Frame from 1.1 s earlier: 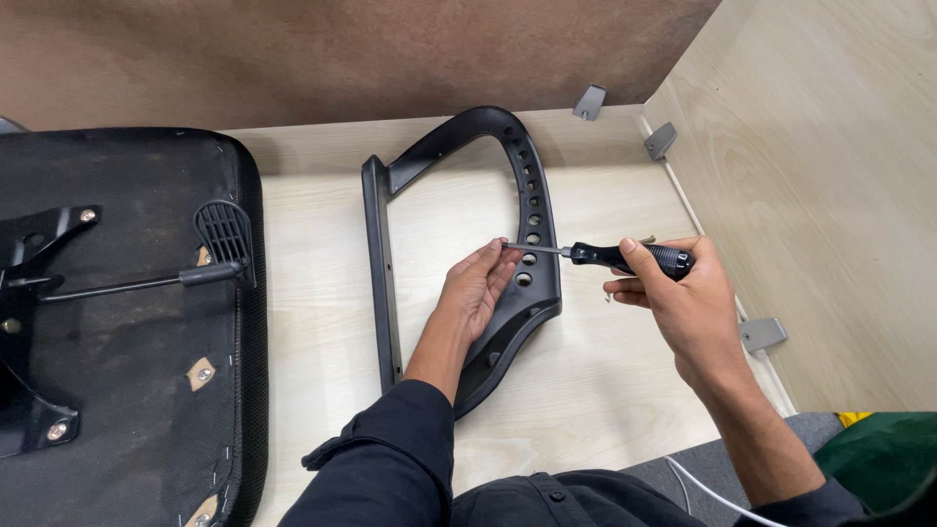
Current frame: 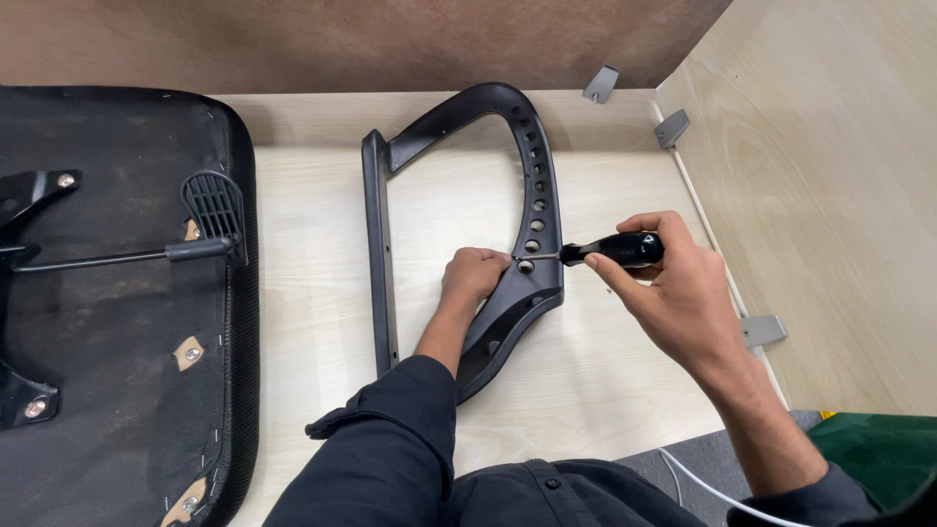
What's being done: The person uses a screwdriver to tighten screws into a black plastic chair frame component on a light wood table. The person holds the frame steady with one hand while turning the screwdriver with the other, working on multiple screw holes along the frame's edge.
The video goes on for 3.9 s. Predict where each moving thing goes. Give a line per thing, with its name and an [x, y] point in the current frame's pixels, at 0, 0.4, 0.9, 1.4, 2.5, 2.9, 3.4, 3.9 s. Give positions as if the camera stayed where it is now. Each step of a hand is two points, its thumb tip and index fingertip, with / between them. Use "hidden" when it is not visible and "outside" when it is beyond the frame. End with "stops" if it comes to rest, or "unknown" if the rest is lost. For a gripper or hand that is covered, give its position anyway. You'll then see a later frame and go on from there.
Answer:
black-handled screwdriver: [593, 253] [581, 249] [569, 245] [576, 245] [564, 248] [571, 246] [570, 240] [561, 239]
left hand: [509, 261]/[509, 264] [509, 260]/[510, 266] [511, 261]/[510, 266] [511, 260]/[510, 263] [510, 259]/[508, 266] [529, 272]/[513, 271] [535, 281]/[513, 280] [535, 282]/[514, 282]
right hand: [599, 258]/[625, 234] [583, 258]/[605, 232] [565, 249]/[594, 229] [566, 249]/[604, 215] [560, 265]/[581, 237] [567, 262]/[580, 211] [562, 250]/[588, 229] [550, 250]/[577, 233]

